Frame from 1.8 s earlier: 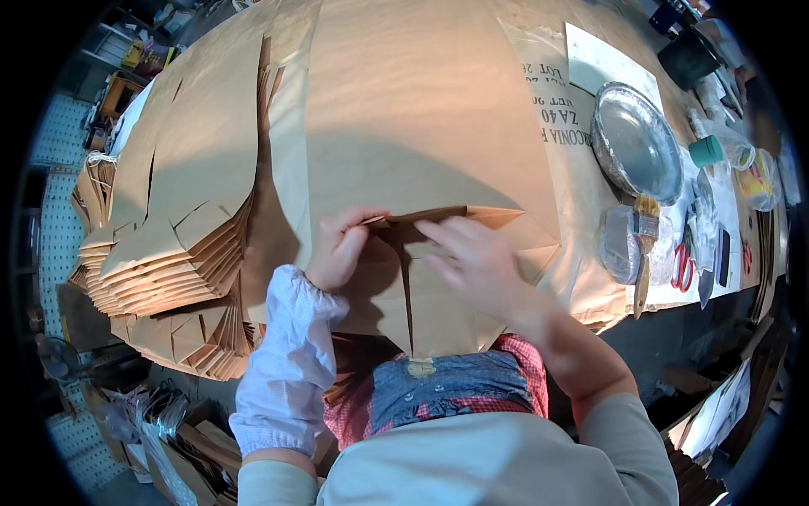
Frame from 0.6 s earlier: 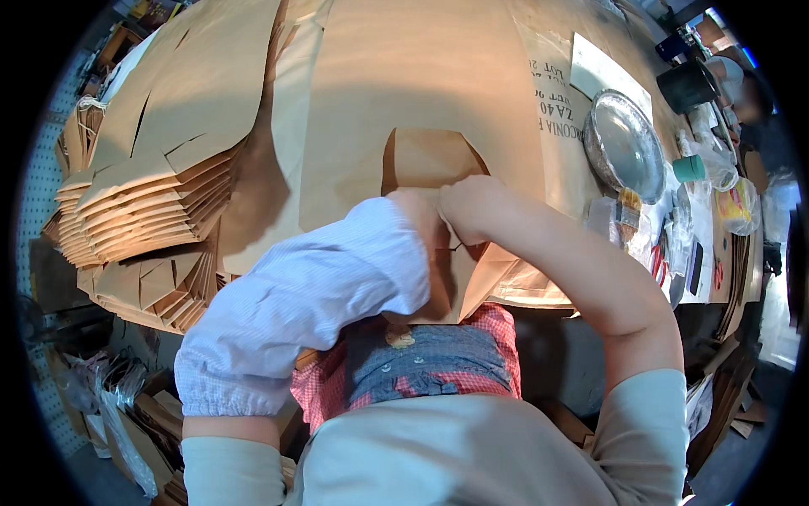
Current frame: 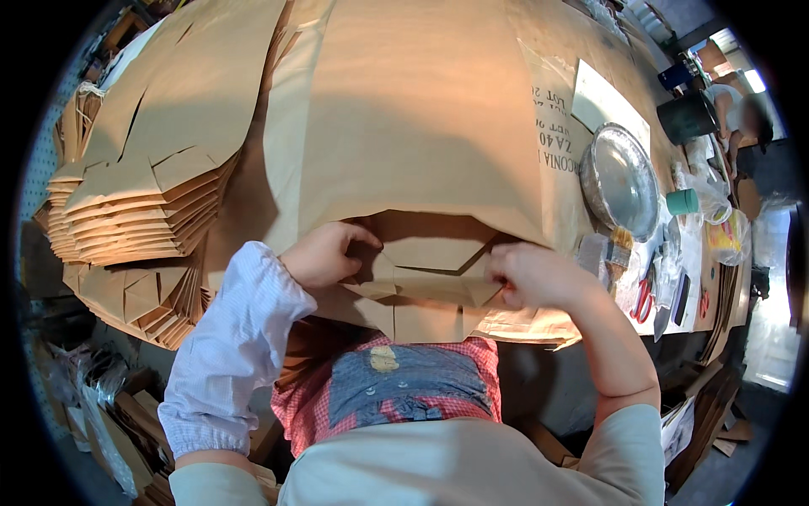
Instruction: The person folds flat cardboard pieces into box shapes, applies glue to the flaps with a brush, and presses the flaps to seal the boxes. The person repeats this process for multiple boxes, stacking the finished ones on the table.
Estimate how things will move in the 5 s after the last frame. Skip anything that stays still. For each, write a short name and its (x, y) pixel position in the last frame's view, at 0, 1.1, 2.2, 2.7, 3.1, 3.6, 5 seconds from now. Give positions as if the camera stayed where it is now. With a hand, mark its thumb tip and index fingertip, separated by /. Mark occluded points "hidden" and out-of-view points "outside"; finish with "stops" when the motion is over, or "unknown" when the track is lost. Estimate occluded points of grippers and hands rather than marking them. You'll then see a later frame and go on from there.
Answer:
brown paper bag blank: (421, 133) (442, 120) (441, 125) (418, 140) (421, 144) (414, 144) (422, 133)
wooden-handled glue brush: (617, 262) (608, 275) (659, 202) (418, 245) (511, 264) (455, 244) (478, 172)
left hand: (357, 273)/(374, 244) (355, 301)/(367, 245) (381, 308)/(371, 193) (386, 296)/(381, 193) (385, 295)/(380, 215) (371, 284)/(363, 250) (419, 250)/(418, 245)
right hand: (503, 290)/(495, 275) (593, 300)/(595, 276) (683, 208)/(668, 201) (401, 240)/(401, 244) (505, 257)/(505, 260) (458, 250)/(447, 230) (509, 187)/(481, 170)

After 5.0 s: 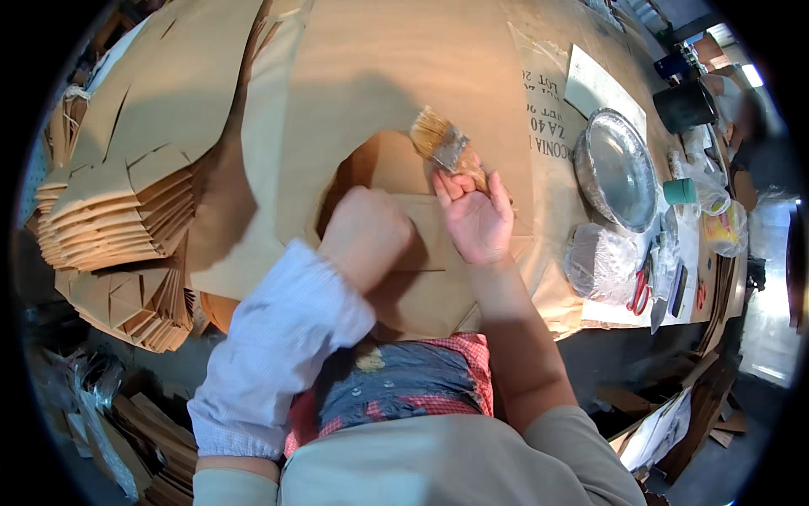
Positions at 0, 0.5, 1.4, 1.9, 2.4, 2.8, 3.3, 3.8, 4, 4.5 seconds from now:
brown paper bag blank: (404, 120) (397, 128) (405, 134) (408, 138) (412, 153) (412, 124) (402, 113) (423, 114) (410, 110) (413, 126)
wooden-handled glue brush: (465, 159) (450, 173) (438, 344) (419, 340) (426, 357) (496, 162) (392, 154) (619, 227) (610, 246) (612, 256)
left hand: (403, 244)/(402, 238) (369, 243)/(357, 194) (370, 233)/(367, 185) (370, 214)/(371, 190) (360, 213)/(366, 188) (358, 217)/(374, 190) (362, 226)/(355, 203) (352, 221)/(352, 201) (341, 216)/(343, 199) (326, 209)/(331, 196)
right hand: (498, 175)/(469, 157) (485, 175)/(458, 162) (446, 369)/(435, 355) (435, 364)/(414, 352) (433, 377)/(424, 366) (486, 159)/(486, 157) (380, 149)/(390, 144) (614, 248)/(622, 224) (605, 279)/(606, 260) (489, 222)/(485, 209)

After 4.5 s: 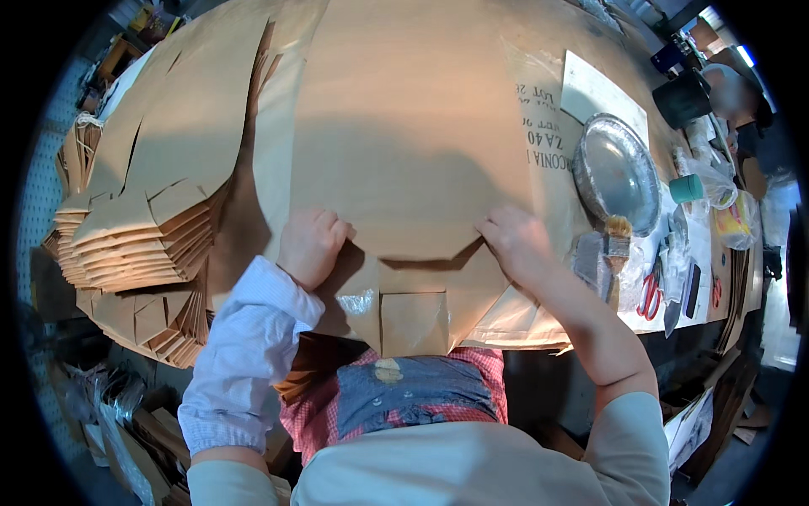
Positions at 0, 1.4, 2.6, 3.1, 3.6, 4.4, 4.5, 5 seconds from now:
brown paper bag blank: (411, 152) (410, 153) (297, 99) (171, 133) (185, 124) stops
brown paper bag blank: hidden (421, 324) (421, 324) (421, 324) (406, 148) (409, 145) (410, 155) (406, 152)
left hand: (335, 235)/(339, 223) (372, 239)/(347, 241) (283, 202)/(283, 201) (130, 228)/(145, 203) (335, 220)/(330, 202) (334, 248)/(338, 224) (379, 289)/(383, 239) (362, 262)/(346, 212)
right hand: (491, 239)/(486, 226) (458, 240)/(481, 247) (460, 235)/(458, 217) (458, 243)/(456, 228) (476, 230)/(489, 203) (487, 249)/(477, 228) (433, 281)/(428, 233) (474, 244)/(472, 213)

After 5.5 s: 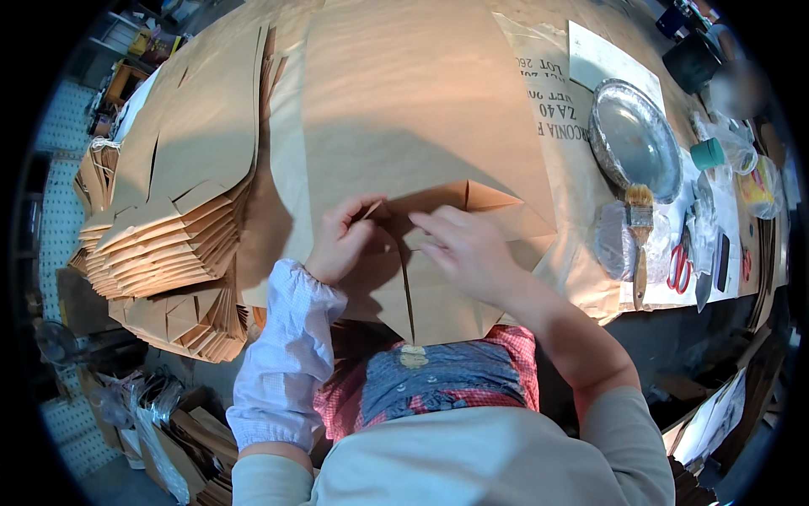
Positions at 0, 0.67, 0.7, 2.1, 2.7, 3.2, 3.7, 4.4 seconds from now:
brown paper bag blank: (417, 139) (406, 133) (406, 132) (407, 124) (423, 114) (427, 110) (426, 120) (397, 145)
wooden-handled glue brush: (640, 235) (640, 235) (640, 235) (640, 235) (649, 250) (676, 181) (677, 171) (519, 220)
left hand: (380, 221)/(387, 204) (406, 184)/(396, 172) (404, 181)/(394, 170) (366, 284)/(388, 253) (393, 292)/(388, 246) (377, 310)/(363, 226) (399, 304)/(379, 198) (403, 294)/(388, 201)
right hand: (428, 240)/(431, 226) (455, 255)/(451, 240) (456, 265)/(452, 250) (501, 266)/(505, 260) (655, 270)/(649, 251) (673, 179)/(672, 174) (696, 170)/(680, 163) (507, 225)/(509, 224)

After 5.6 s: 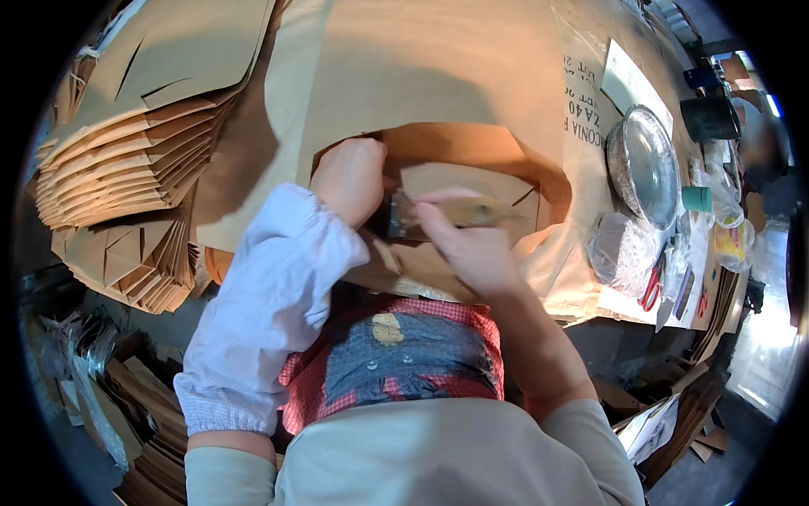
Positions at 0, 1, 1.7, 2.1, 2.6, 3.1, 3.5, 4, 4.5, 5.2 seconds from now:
brown paper bag blank: (440, 95) (435, 85) (450, 80) (448, 92) (449, 92) (447, 102) (447, 85) (447, 70) (450, 76) (440, 88)
wooden-handled glue brush: (445, 214) (498, 139) (470, 202) (492, 296) (443, 256) (497, 290) (572, 170) (477, 113) (533, 138) (642, 239)
left hand: (385, 183)/(372, 175) (368, 199)/(369, 168) (397, 201)/(395, 139) (399, 192)/(397, 135) (393, 166)/(404, 141) (388, 163)/(399, 139) (380, 175)/(399, 150) (383, 178)/(382, 150) (383, 176)/(373, 159) (355, 139)/(361, 122)
right hand: (435, 209)/(434, 206) (533, 157)/(511, 137) (504, 188)/(481, 175) (491, 316)/(485, 297) (443, 241)/(441, 239) (491, 305)/(489, 294) (558, 170)/(554, 167) (468, 106)/(468, 106) (534, 156)/(537, 128) (516, 166)/(518, 154)

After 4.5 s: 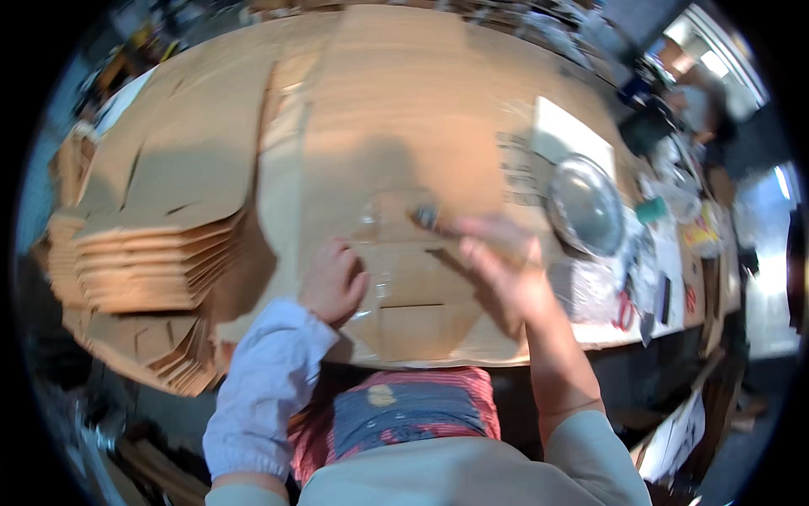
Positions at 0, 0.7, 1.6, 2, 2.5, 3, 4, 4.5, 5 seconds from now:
brown paper bag blank: (402, 183) (397, 193) (399, 206) (401, 194) (399, 199) (401, 188) (180, 176) (180, 146) (180, 146)
wooden-handled glue brush: (461, 228) (590, 272) stops
brown paper bag blank: (402, 28) (402, 28) (402, 28) (402, 28) (402, 28) (402, 28) (402, 28) (385, 55) (396, 38)
left hand: (362, 277)/(353, 265) (336, 249)/(339, 233) (346, 336)/(364, 320) (360, 287)/(350, 285) (371, 270)/(350, 263) (391, 308)/(376, 259) (132, 253)/(142, 234) (292, 349)/(300, 328) (309, 348)/(317, 328)
right hand: (467, 240)/(464, 218) (469, 246)/(469, 235) (475, 335)/(463, 314) (462, 286)/(469, 285) (444, 269)/(462, 267) (432, 308)/(449, 256) (412, 276)/(402, 259) (416, 137)/(410, 127) (435, 109)/(431, 105)

